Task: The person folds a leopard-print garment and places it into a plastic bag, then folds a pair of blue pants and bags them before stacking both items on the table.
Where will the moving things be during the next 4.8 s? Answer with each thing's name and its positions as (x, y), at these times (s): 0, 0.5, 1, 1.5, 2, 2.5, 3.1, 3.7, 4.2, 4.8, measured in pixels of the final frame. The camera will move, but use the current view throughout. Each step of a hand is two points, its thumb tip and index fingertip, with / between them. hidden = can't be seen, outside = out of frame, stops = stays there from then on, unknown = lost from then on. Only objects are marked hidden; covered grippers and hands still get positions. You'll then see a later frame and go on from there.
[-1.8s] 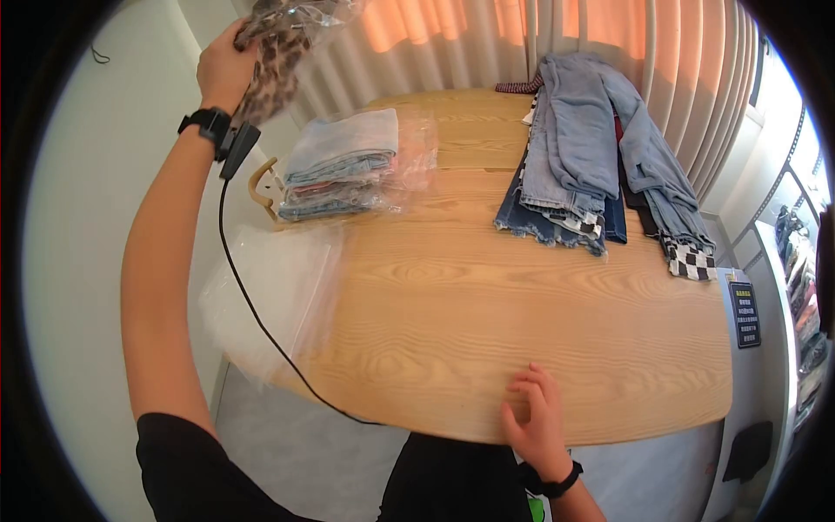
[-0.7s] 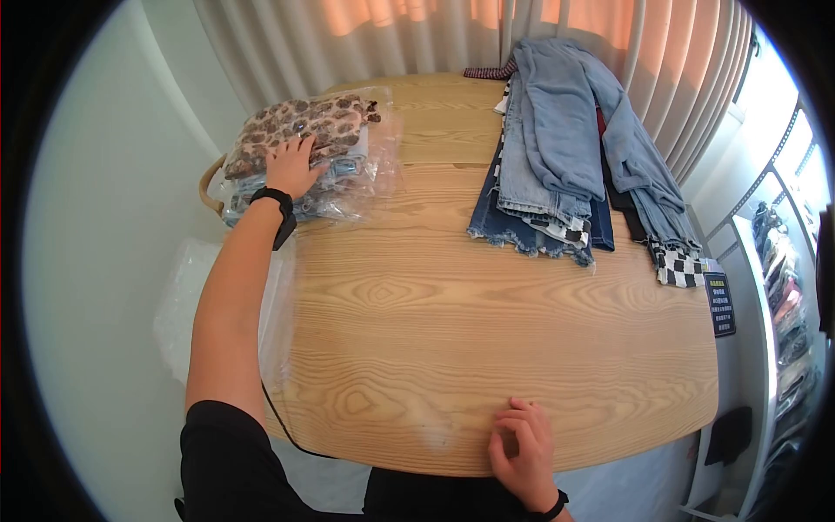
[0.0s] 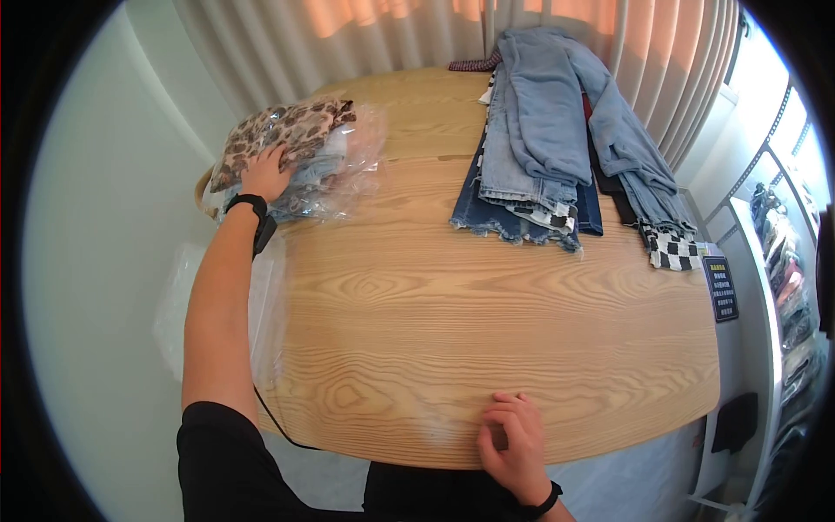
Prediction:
light blue fleece pants: (545, 108) (545, 108) (545, 108) (539, 99) (489, 188) (525, 464) (470, 409) (487, 383) (488, 350) (474, 348)
left hand: (291, 170)/(281, 145) (410, 335)/(403, 283) (456, 309)/(477, 310) (458, 307)/(477, 307) (444, 290)/(477, 302) (463, 280)/(479, 289) (301, 443)/(295, 412) (513, 405)/(514, 354) (516, 270)/(510, 265) (456, 221)/(488, 227)
right hand: (488, 428)/(490, 419) (498, 431)/(503, 414) (545, 201)/(545, 181) (549, 161)/(557, 155) (615, 482)/(597, 403) unknown

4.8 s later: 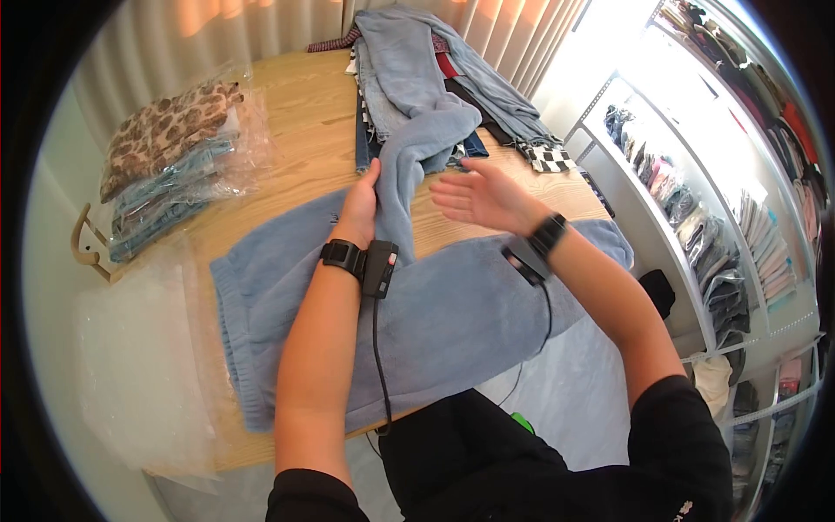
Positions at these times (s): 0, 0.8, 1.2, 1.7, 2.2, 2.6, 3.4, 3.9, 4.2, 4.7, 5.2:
light blue fleece pants: (411, 281) (413, 270) (417, 266) (427, 266) (423, 268) (423, 272) (491, 282) (517, 318) (598, 363) (459, 290) (463, 304)
left hand: (375, 155)/(399, 160) (413, 207)/(405, 180) (413, 225)/(398, 188) (420, 247)/(384, 200) (407, 251)/(370, 190) (432, 233)/(390, 193) (419, 312)/(377, 248) (323, 468)/(329, 438) (296, 516)/(292, 508) (266, 383)/(221, 361) (239, 372)/(191, 362)
right hand: (463, 160)/(439, 182) (555, 186)/(557, 186) (532, 163)/(532, 157) (577, 205)/(579, 195) (583, 194)/(581, 194) (586, 250)/(595, 216) (633, 275)/(628, 252) (655, 265)/(651, 261) (686, 252)/(683, 243) (572, 182)/(577, 179) (610, 185)/(609, 184)

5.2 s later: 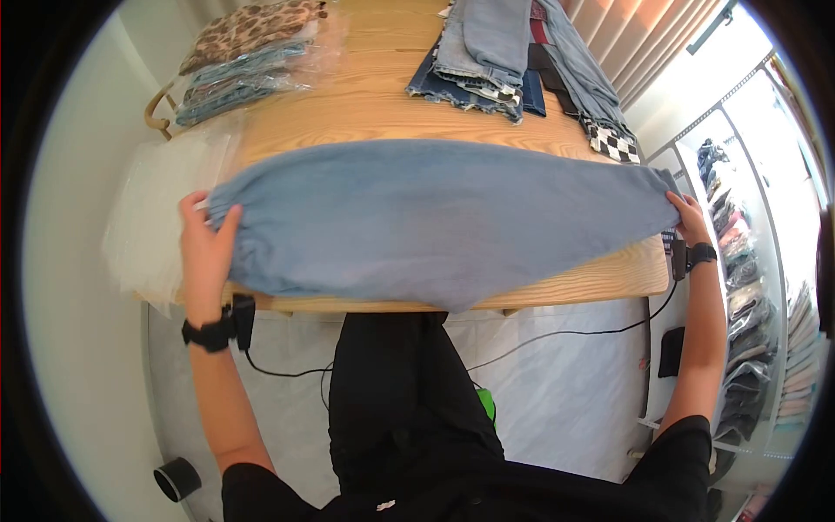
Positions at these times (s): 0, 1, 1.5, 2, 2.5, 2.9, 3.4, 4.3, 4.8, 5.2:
light blue fleece pants: (437, 219) (429, 227) (520, 232) (471, 233) (482, 234) (480, 231) (478, 217) (491, 207) (493, 212) (491, 220)
left hand: (224, 207)/(194, 191) (255, 281)/(235, 261) (293, 289)/(279, 263) (398, 260)/(367, 226) (422, 257)/(406, 204) (453, 277)/(449, 223) (196, 254)/(174, 230) (185, 284)/(170, 266) (174, 278)/(170, 272) (115, 297)/(114, 283)
right hand: (669, 194)/(669, 195) (590, 239)/(589, 235) (588, 215)/(619, 132) (558, 260)/(569, 236) (566, 263)/(578, 222) (496, 229)/(514, 183) (500, 221)/(524, 181) (515, 220)/(550, 194) (517, 221)/(552, 194) (520, 223)/(557, 198)

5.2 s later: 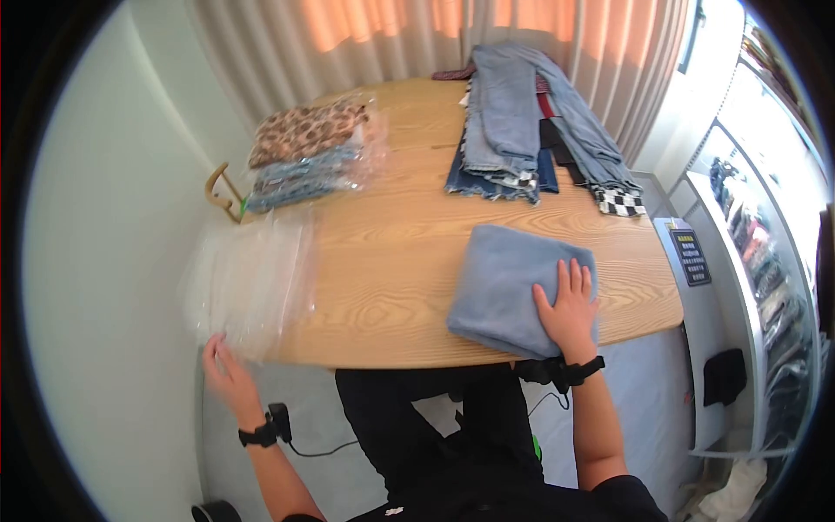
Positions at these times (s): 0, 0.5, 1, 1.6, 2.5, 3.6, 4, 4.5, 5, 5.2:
light blue fleece pants: (522, 290) (529, 297) (529, 297) (529, 297) (591, 372) (533, 378) (525, 386) (507, 432) (461, 448) (464, 438)
clear plastic bag: (250, 281) (369, 141) (429, 238) (400, 240) (424, 265) (424, 265) (424, 265) (414, 284) (434, 288) (441, 291)
left hand: (221, 346)/(218, 336) (270, 277)/(276, 258) (365, 296)/(369, 292) (399, 315)/(401, 307) (442, 367)/(431, 340) (514, 366)/(524, 328) (498, 338)/(485, 309) (413, 332)/(416, 314) (431, 314)/(429, 306) (432, 318)/(433, 307)
right hand: (540, 290)/(567, 265) (618, 344)/(622, 338) (550, 482)/(552, 479) (536, 360)/(531, 311) (608, 390)/(619, 364) (572, 396)/(551, 391) (567, 409)/(550, 398) (570, 441)/(543, 414) (528, 424)/(500, 393) (535, 430)/(506, 399)

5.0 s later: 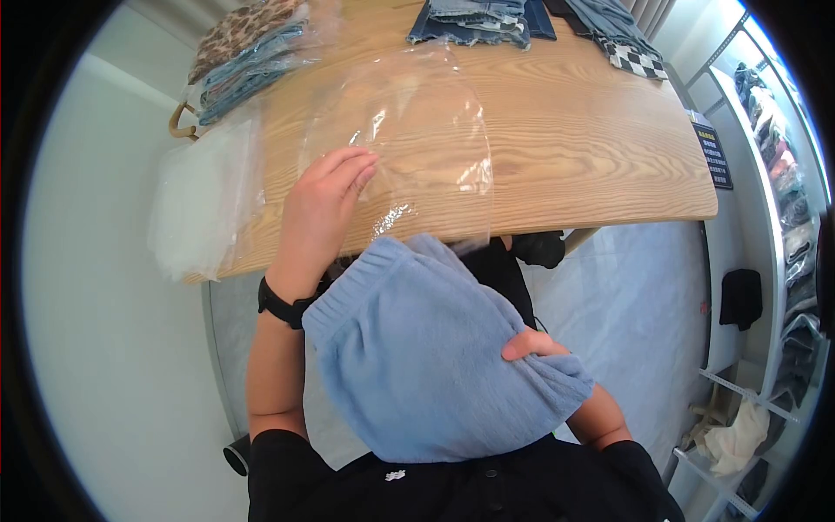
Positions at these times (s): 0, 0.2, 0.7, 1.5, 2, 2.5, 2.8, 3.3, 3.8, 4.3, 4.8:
light blue fleece pants: (444, 355) (446, 341) (465, 321) (486, 259) (485, 260) (478, 271) (465, 286) (471, 268) (485, 226) (475, 239) (462, 275)
clear plastic bag: (398, 150) (406, 152) (421, 138) (457, 105) (459, 100) (459, 99) (447, 106) (440, 78) (450, 76) (446, 86) (369, 116)
left hand: (371, 171)/(370, 161) (370, 176)/(371, 160) (389, 175)/(383, 160) (391, 231)/(392, 214) (388, 230)/(387, 199) (394, 162)/(417, 134) (406, 156)/(418, 138) (386, 206)/(385, 173) (362, 184)/(365, 178) (370, 207)/(376, 207) (408, 180)/(409, 156)
right hand: (522, 330)/(486, 279) (532, 340)/(494, 289) (534, 332)/(498, 285) (540, 273)/(512, 260) (536, 286)/(506, 270) (524, 304)/(522, 256) (512, 312)/(520, 228) (533, 284)/(507, 260) (542, 235)/(515, 226) (533, 250)/(509, 242) (503, 279)/(492, 229)

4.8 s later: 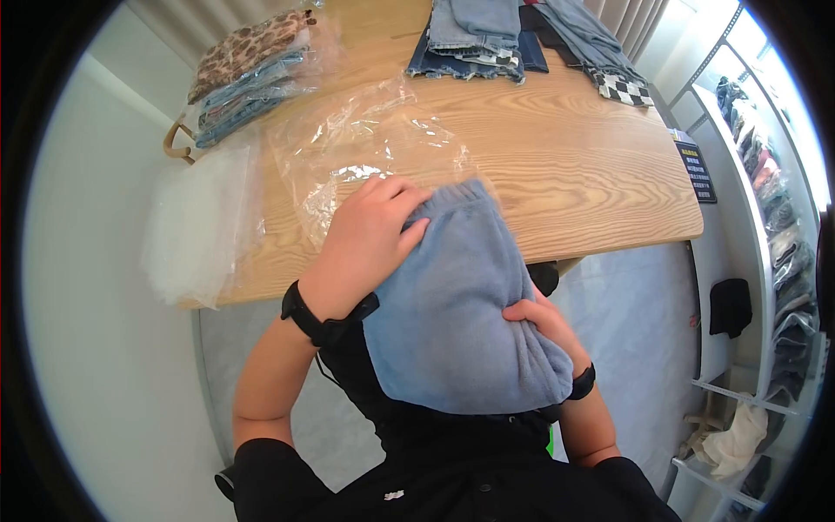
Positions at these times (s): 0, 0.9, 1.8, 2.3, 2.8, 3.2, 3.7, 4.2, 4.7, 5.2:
light blue fleece pants: (463, 307) (494, 245) (491, 244) (466, 235) (422, 208) (384, 193) (367, 87) (231, 6) (248, 45) (269, 36)
clear plastic bag: (372, 150) (464, 120) (399, 161) (391, 168) (379, 178) (366, 197) (358, 103) (228, 14) (245, 53) (264, 41)
left hand: (419, 219)/(421, 196) (394, 265)/(399, 255) (431, 296)/(421, 272) (435, 296)/(428, 273) (434, 308)/(426, 290) (431, 323)/(411, 294) (460, 300)/(475, 266) (446, 132)/(427, 148) (440, 124)/(419, 145) (422, 129)/(400, 140)
right hand: (509, 311)/(495, 263) (567, 250)/(531, 235) (586, 290)/(546, 265) (523, 288)/(494, 266) (473, 232)/(465, 215) (421, 212)/(414, 199) (404, 71)/(395, 54) outside (301, 1)/(304, 5) outside

